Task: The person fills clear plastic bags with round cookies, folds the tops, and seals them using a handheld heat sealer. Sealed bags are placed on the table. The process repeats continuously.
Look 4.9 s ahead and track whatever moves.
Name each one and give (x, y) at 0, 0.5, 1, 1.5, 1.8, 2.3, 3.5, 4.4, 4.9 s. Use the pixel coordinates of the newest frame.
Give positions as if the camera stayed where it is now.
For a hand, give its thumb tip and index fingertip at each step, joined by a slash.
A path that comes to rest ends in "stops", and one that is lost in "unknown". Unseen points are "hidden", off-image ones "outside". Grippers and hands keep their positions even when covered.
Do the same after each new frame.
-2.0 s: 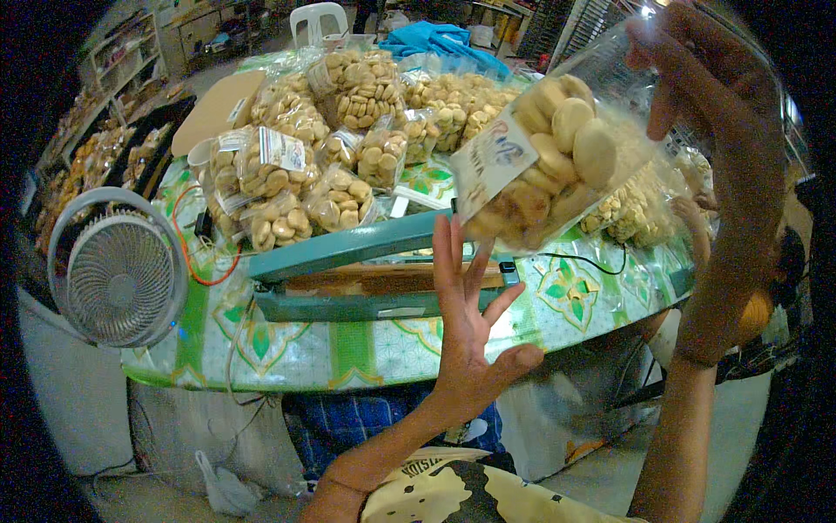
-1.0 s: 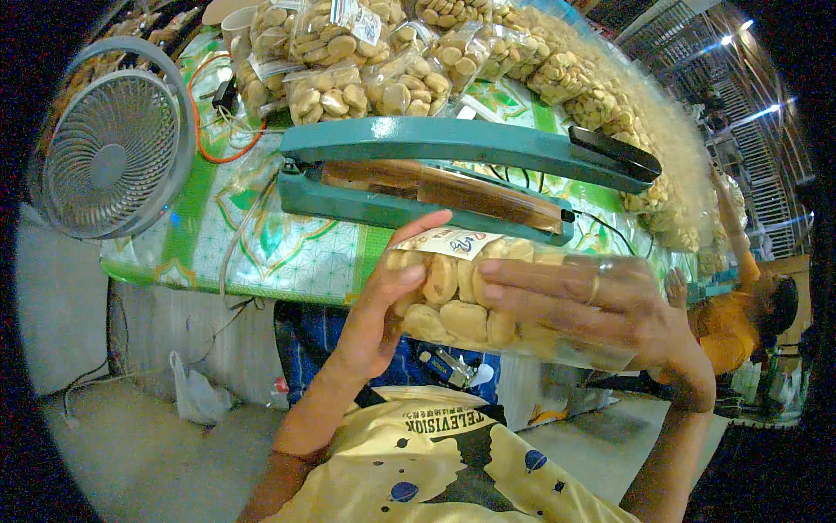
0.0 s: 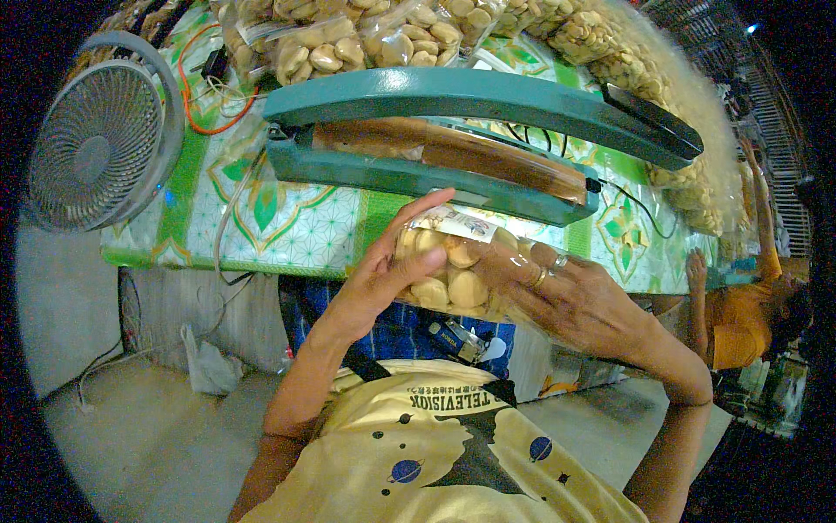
labeled clear bag of round cookies: (470, 268) (488, 281) (499, 260) (525, 216) (539, 211) (523, 195) (477, 242) (489, 237) (487, 227)
left hand: (437, 246)/(447, 198) (434, 240)/(456, 196) (402, 205)/(458, 191) (381, 198)/(481, 189) (411, 193)/(494, 189) (384, 194)/(485, 174) (413, 197)/(446, 182) (442, 233)/(452, 216) (459, 259)/(462, 237)
right hand: (522, 307)/(489, 259) (530, 332)/(484, 267) (583, 322)/(558, 254) (647, 218)/(658, 216) (670, 205)/(671, 194) (613, 270)/(638, 244) (460, 325)/(517, 185) (527, 248)/(526, 237) (514, 270)/(518, 244)

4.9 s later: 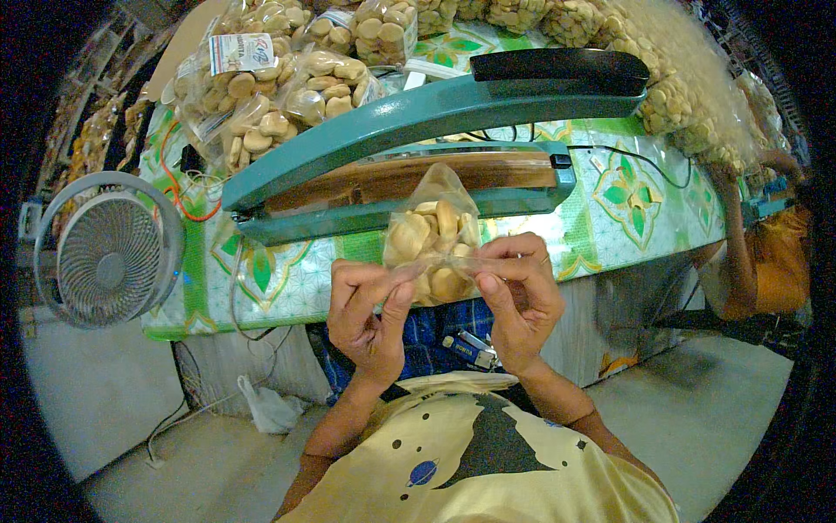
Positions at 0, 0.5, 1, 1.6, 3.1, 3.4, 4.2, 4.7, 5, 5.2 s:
labeled clear bag of round cookies: (434, 248) (439, 254) (441, 258) (447, 251) (439, 291) (459, 321) (464, 265) (462, 254) stops
left hand: (417, 286)/(412, 265) (412, 271)/(405, 260) (414, 273)/(408, 260) (427, 259)/(422, 243) (432, 280)/(422, 259) (372, 286)/(472, 257) (389, 243)/(476, 239) (389, 240)/(471, 231) (390, 236)/(470, 224) unknown
right hand: (469, 286)/(471, 257) (474, 261)/(479, 247) (477, 266)/(481, 256) (475, 250)/(495, 230) (465, 287)/(458, 266) (456, 259)/(463, 240) (470, 184)/(459, 163) (505, 69)/(477, 78) (499, 60)/(521, 68) (489, 88)/(513, 104)

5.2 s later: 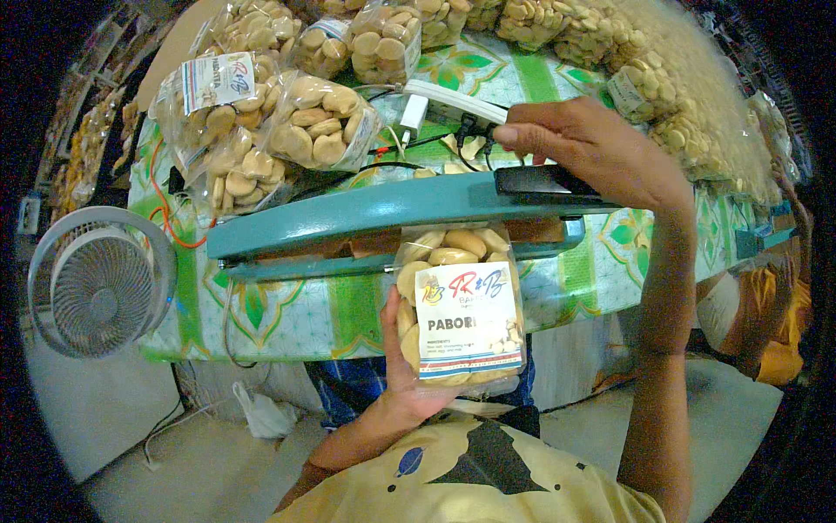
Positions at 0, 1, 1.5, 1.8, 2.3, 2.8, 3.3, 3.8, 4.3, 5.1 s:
labeled clear bag of round cookies: (456, 307) (449, 314) (446, 311) (446, 312) (451, 308) (446, 312) (444, 308) (452, 306) (446, 375) (422, 317)
teal heat sealer: (418, 222) (416, 229) (418, 228) (418, 227) (398, 227) (400, 224) (404, 225) (417, 207) stops
right hand: (501, 134)/(525, 146) (495, 164)/(505, 177) (493, 164)/(506, 179) (492, 167)/(507, 181) (493, 173)/(503, 184) (496, 173)/(502, 183) (499, 162)/(509, 166) (515, 249)/(518, 234) (472, 385)/(472, 362) (508, 321)/(513, 309)

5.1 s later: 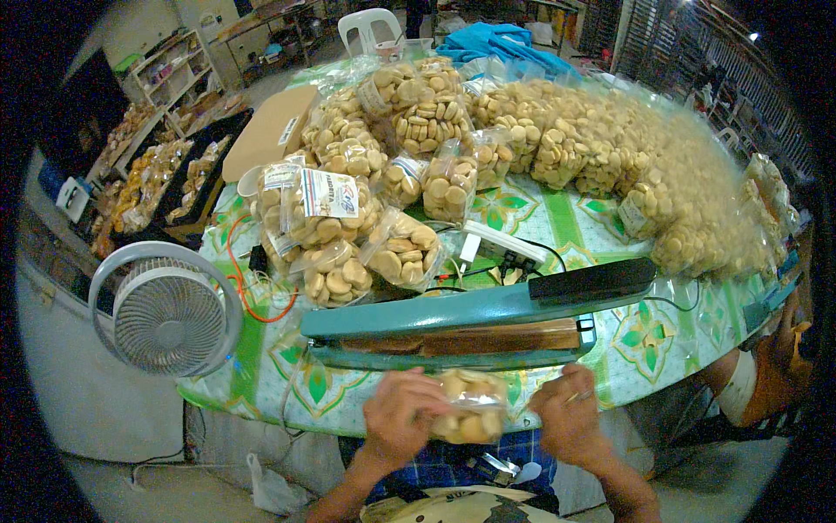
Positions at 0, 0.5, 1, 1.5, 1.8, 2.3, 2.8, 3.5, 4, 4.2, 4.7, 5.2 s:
labeled clear bag of round cookies: (468, 405) (448, 445) (417, 169) (418, 177) stops
labeled clear bag of round cookies: (558, 158) (558, 158) (558, 158) (558, 158) (558, 158) (558, 158) (558, 158) (558, 158) (554, 158) (562, 155) (688, 235) (632, 343)
left hand: (457, 414)/(439, 399) (445, 461)/(442, 385) (418, 179)/(413, 122) (392, 97)/(390, 95) (396, 102)/(393, 100) (388, 77)/(379, 71) (353, 162)/(347, 158) (275, 431)/(270, 424) (386, 446)/(379, 436) (432, 459)/(434, 442) (585, 479)/(526, 299) (572, 456)/(542, 352)
right hand: (535, 410)/(539, 399) (513, 397)/(519, 390) (511, 404)/(513, 394) (506, 404)/(510, 400) (506, 404)/(510, 399) (507, 405)/(511, 400) (508, 403)/(513, 397) (566, 136)/(569, 128) (561, 134)/(563, 130) (578, 113)/(581, 119) unknown

